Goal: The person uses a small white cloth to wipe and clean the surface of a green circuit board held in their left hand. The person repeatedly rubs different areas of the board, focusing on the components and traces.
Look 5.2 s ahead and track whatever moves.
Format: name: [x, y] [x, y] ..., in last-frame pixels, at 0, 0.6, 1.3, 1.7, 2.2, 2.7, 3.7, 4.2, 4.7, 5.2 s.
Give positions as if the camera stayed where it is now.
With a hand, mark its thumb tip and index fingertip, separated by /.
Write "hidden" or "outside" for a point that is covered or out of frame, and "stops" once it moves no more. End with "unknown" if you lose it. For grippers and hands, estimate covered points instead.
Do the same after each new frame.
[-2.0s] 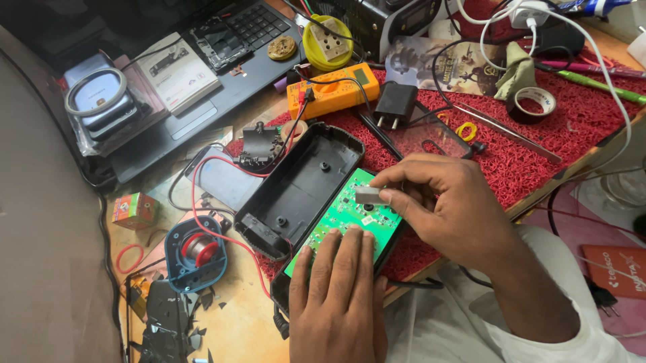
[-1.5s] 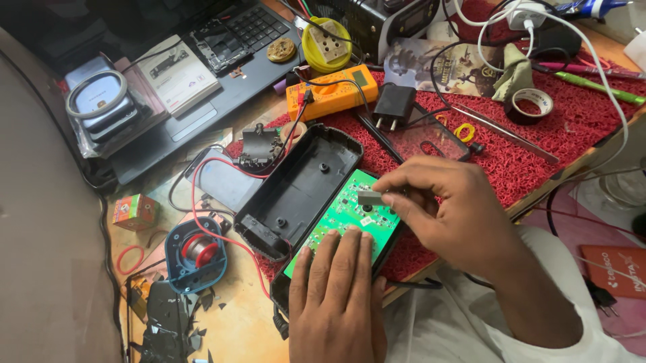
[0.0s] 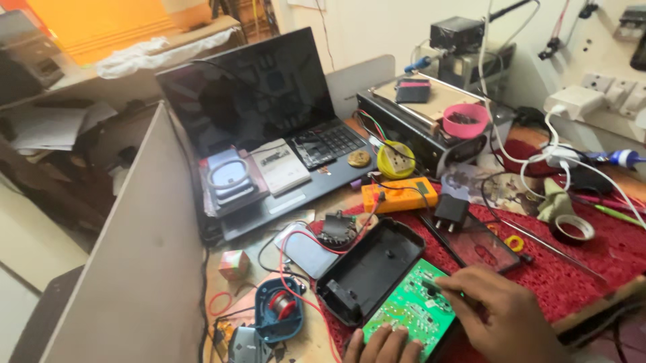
small flat metal blade: [432, 285] [446, 286] [440, 280] [443, 282] [442, 282] [441, 284] [449, 281] [444, 281] stops
green circuit board in black case half: [409, 313] [417, 321] [417, 318] stops
left hand: [422, 340]/[414, 336] outside/[402, 350] outside/[409, 349] outside/[411, 351] outside/[412, 350] outside/[409, 350] outside/[407, 350] stops
right hand: [440, 293]/[439, 276] [457, 288]/[450, 275] [452, 284]/[446, 272] [456, 285]/[449, 273] [454, 286]/[448, 276] [452, 287]/[445, 279] [459, 282]/[448, 278] [456, 279]/[444, 277] [452, 278]/[441, 275] [446, 276]/[435, 274]

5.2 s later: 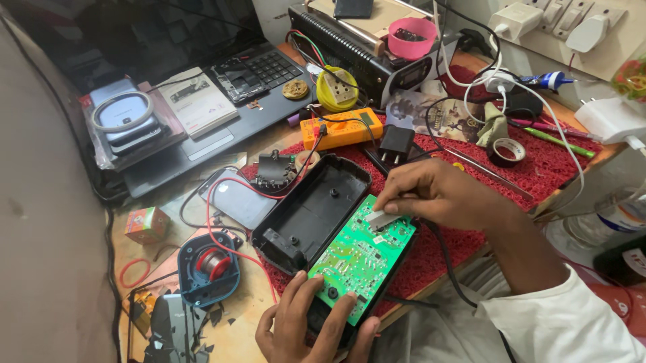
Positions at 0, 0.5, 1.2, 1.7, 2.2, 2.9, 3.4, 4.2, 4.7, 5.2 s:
small flat metal blade: [382, 218] [379, 220] [371, 225] [377, 222] [386, 216] [387, 219] [392, 221] [393, 226] [396, 225] [391, 226]
right hand: [386, 214]/[375, 213] [384, 214]/[373, 215] [380, 216]/[369, 215] [380, 213]/[368, 213] [390, 212]/[378, 208] [393, 216]/[384, 209] [402, 225]/[393, 217] [403, 231]/[396, 219] stops

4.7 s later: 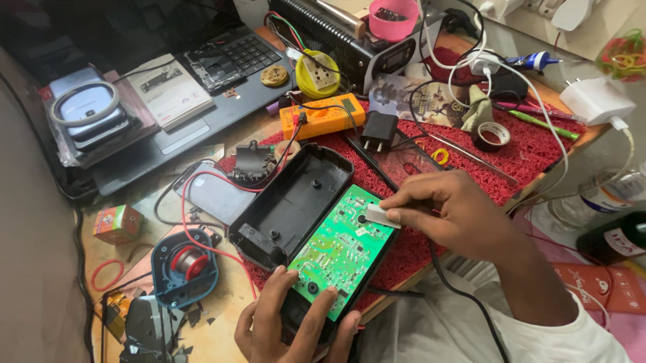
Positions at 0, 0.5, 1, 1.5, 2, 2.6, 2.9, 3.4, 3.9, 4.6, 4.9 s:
small flat metal blade: [380, 215] [374, 216] [372, 222] [371, 221] [367, 218] [381, 198] [393, 178] [392, 189] [390, 189] [375, 216] [371, 217]
green circuit board in black case half: [342, 252] [341, 253] [338, 256] [338, 253] [336, 251] [339, 254] [346, 248] [361, 228] [358, 236] [338, 246] [335, 247]
left hand: [354, 316]/[328, 292] [353, 316]/[329, 292] [353, 317]/[327, 295] [352, 317]/[325, 292] [352, 316]/[323, 291] [353, 319]/[322, 292] [350, 271]/[331, 249] [368, 217]/[363, 216] [344, 251]/[332, 247] [374, 292]/[338, 253] [368, 296]/[345, 260]
right hand: [391, 218]/[382, 211] [386, 221]/[380, 209] [379, 228]/[378, 217] [380, 225]/[377, 214] [375, 225]/[372, 213] [394, 203]/[385, 184] [407, 187]/[407, 164] [409, 196]/[405, 177] [404, 198]/[403, 168] [386, 226]/[387, 209] [388, 225]/[387, 217]

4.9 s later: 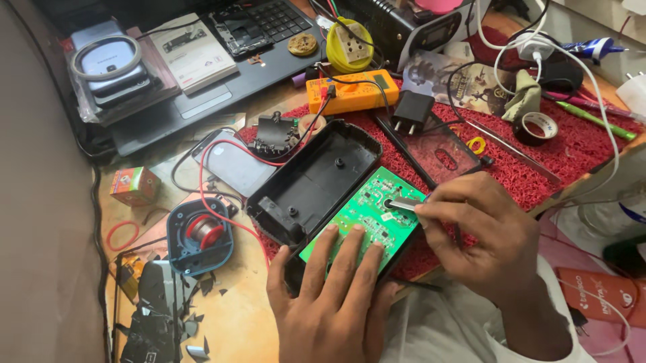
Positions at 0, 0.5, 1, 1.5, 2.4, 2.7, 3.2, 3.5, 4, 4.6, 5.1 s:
small flat metal blade: [405, 205] [395, 215] [397, 214] [398, 213] [398, 210] [411, 195] [390, 205] [385, 226] stops
green circuit board in black case half: [361, 232] [360, 233] [365, 240] [365, 241] [367, 241] [365, 240] [358, 253] [355, 257] stops
left hand: [394, 287]/[373, 247] [383, 289]/[354, 267] [373, 293]/[315, 265] [372, 291]/[301, 264] [371, 292]/[303, 271] [371, 290]/[306, 272] [333, 307]/[272, 245] [318, 309]/[272, 239] stops
right hand: [422, 215]/[423, 206] [414, 221]/[415, 210] [413, 232]/[409, 218] [428, 240]/[404, 212] [427, 236]/[407, 211] [425, 211]/[416, 187] [407, 205]/[390, 200] [396, 219]/[383, 223] [380, 219]/[370, 228] [387, 218]/[373, 222] [387, 222]/[370, 223]

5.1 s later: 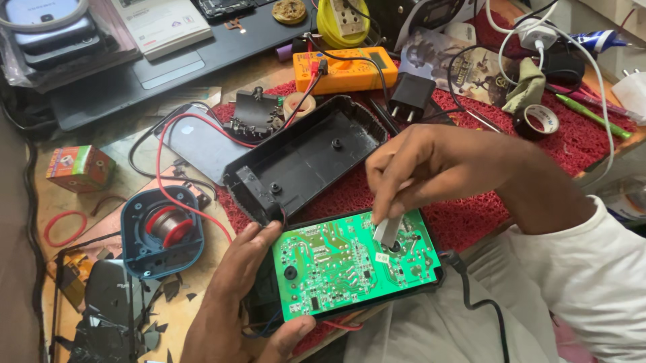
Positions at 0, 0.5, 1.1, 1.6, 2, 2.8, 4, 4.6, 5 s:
small flat metal blade: [388, 229] [384, 236] [385, 232] [385, 233] [383, 239] [386, 234] [407, 230] stops
right hand: [395, 223]/[374, 224] [394, 229]/[376, 231] [393, 226]/[373, 227] [391, 225]/[375, 228] [387, 232]/[371, 236] [393, 228]/[375, 227] [424, 227]/[405, 219] stops

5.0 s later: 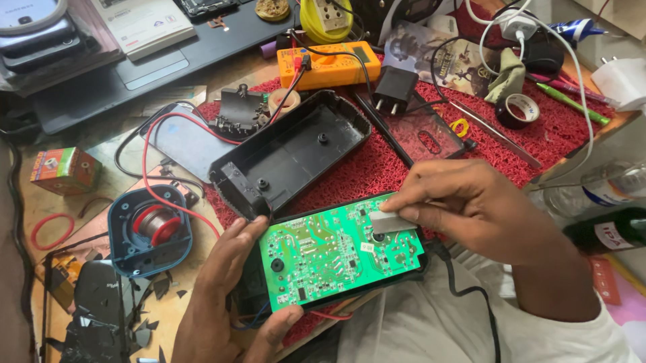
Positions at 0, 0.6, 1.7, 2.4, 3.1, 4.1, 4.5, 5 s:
small flat metal blade: [390, 222] [393, 222] [390, 230] [396, 226] [446, 184] [457, 202] [461, 202] [453, 205]
green circuit board in black case half: [340, 253] [341, 253] [340, 253] [349, 251] [361, 248] [353, 245] [363, 245] [362, 245]
left hand: [297, 309]/[243, 236] [298, 310]/[243, 236] [298, 308]/[243, 234] [308, 308]/[250, 234] [362, 271]/[348, 222] [395, 245]/[415, 177] [401, 239]/[412, 178] [404, 242]/[424, 183]
right hand: [409, 218]/[390, 210] [408, 218]/[390, 208] [411, 230]/[395, 221] [412, 228]/[392, 208] [469, 196]/[454, 163] [482, 211]/[466, 180] [485, 210]/[468, 180] [478, 214]/[460, 185]

